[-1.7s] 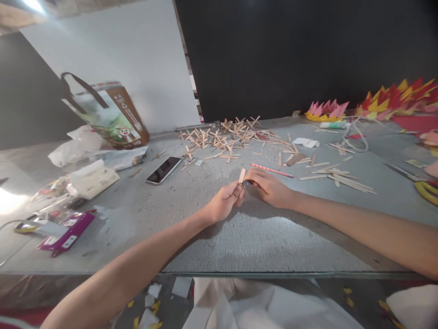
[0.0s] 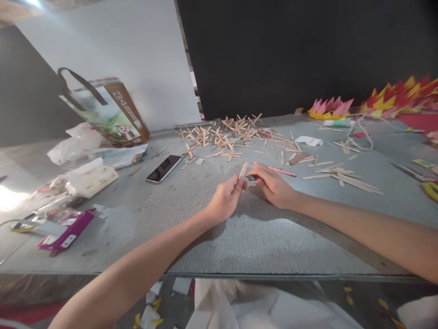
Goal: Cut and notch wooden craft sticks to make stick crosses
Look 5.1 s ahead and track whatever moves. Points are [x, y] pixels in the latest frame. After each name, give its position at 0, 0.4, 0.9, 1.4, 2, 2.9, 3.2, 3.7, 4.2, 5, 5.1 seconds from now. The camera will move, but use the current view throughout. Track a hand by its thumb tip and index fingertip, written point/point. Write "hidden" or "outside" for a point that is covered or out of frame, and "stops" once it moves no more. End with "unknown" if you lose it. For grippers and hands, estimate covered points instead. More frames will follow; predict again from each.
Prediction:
wooden craft stick: [242, 175] [235, 170] [238, 171] [239, 170] [239, 171] [239, 171] [240, 170] [240, 169] [240, 169] [245, 169] [246, 169]
yellow and black utility knife: [253, 178] [251, 169] [266, 204] [266, 205] [267, 204] [263, 204] [267, 201] [267, 197] [249, 177] [258, 182] [259, 182]
left hand: [243, 179]/[244, 192] [237, 176]/[240, 183] [240, 179]/[239, 188] [240, 179]/[239, 187] [240, 181]/[240, 189] [239, 178]/[237, 190] [241, 177]/[238, 189] [243, 176]/[240, 187] [245, 175]/[238, 184] [246, 178]/[242, 186] [247, 178]/[242, 187]
right hand: [255, 181]/[247, 182] [250, 175]/[252, 182] [242, 183]/[252, 193] [243, 181]/[248, 190] [244, 183]/[249, 192] [241, 182]/[247, 190] [242, 181]/[251, 190] [244, 181]/[252, 188] [248, 181]/[254, 188] [249, 182]/[238, 175] [249, 181]/[239, 176]

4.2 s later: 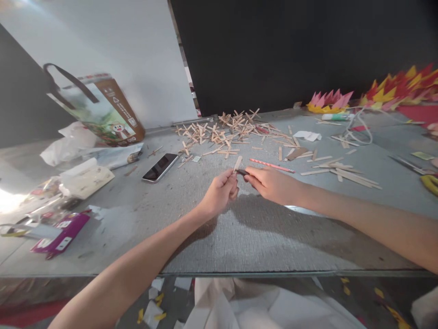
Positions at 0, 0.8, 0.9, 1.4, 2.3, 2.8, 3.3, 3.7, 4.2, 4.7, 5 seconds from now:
wooden craft stick: [237, 166] [242, 166] [242, 167] [242, 173] [231, 162] [233, 163] [239, 167] [242, 170] [245, 172] [246, 171] [242, 170]
yellow and black utility knife: [246, 175] [256, 179] [257, 179] [256, 177] [256, 178] [258, 174] [249, 170] [250, 177] stops
left hand: [241, 173]/[235, 182] [243, 175]/[239, 184] [244, 176]/[240, 185] [244, 180]/[241, 189] [233, 169]/[231, 164] [234, 170]/[230, 174] [237, 172]/[235, 178] [239, 174]/[240, 180] [242, 176]/[245, 182] [242, 176]/[244, 182] [238, 178]/[236, 188]
right hand: [246, 179]/[252, 186] [247, 179]/[235, 173] [247, 179]/[236, 174] [243, 177]/[241, 176] [239, 179]/[245, 185] [242, 174]/[242, 176] [252, 173]/[243, 176] [252, 180]/[239, 178] [252, 180]/[241, 182] stops

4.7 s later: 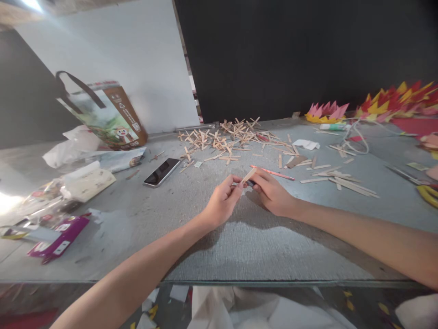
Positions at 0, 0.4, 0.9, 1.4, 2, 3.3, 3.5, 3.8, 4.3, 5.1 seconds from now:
wooden craft stick: [247, 177] [243, 177] [241, 201] [245, 202] [247, 205] stops
yellow and black utility knife: [251, 184] [250, 183] [267, 181] [270, 190] [261, 204] stops
left hand: [244, 183]/[245, 189] [239, 184]/[238, 194] [238, 193]/[227, 209] [249, 215]/[253, 196] [255, 222]/[250, 202] stops
right hand: [253, 186]/[243, 187] [252, 186]/[244, 186] [266, 186]/[260, 178] [276, 197]/[261, 184] [272, 211]/[257, 200] [269, 211]/[273, 209] [268, 210]/[273, 208] [268, 207]/[273, 207] [270, 211]/[273, 211] [271, 210]/[272, 209]

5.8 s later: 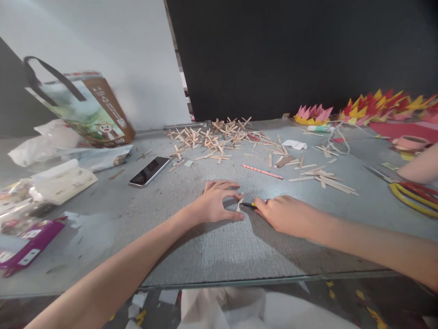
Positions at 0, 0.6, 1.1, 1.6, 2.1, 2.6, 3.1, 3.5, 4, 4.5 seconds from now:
wooden craft stick: [240, 205] [240, 205] [240, 205] [240, 202] [232, 184] [236, 182] stops
yellow and black utility knife: [253, 207] [254, 205] [254, 206] [254, 204] [251, 189] stops
left hand: [245, 221]/[242, 204] [246, 221]/[242, 203] [246, 221]/[242, 203] [246, 220]/[245, 194] [241, 191]/[238, 198] [241, 188]/[242, 200] [242, 190]/[238, 192] stops
right hand: [260, 210]/[262, 209] [259, 210]/[263, 209] [260, 210]/[263, 209] [257, 209]/[260, 207] [253, 190]/[243, 184] [254, 189]/[243, 184] stops

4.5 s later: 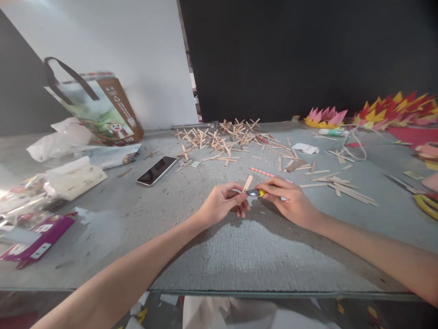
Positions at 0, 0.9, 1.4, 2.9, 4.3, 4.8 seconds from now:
left hand: [251, 195]/[247, 198] [251, 199]/[247, 211] [251, 200]/[247, 212] [252, 200]/[246, 213] [253, 201]/[247, 215] [252, 204]/[247, 217]

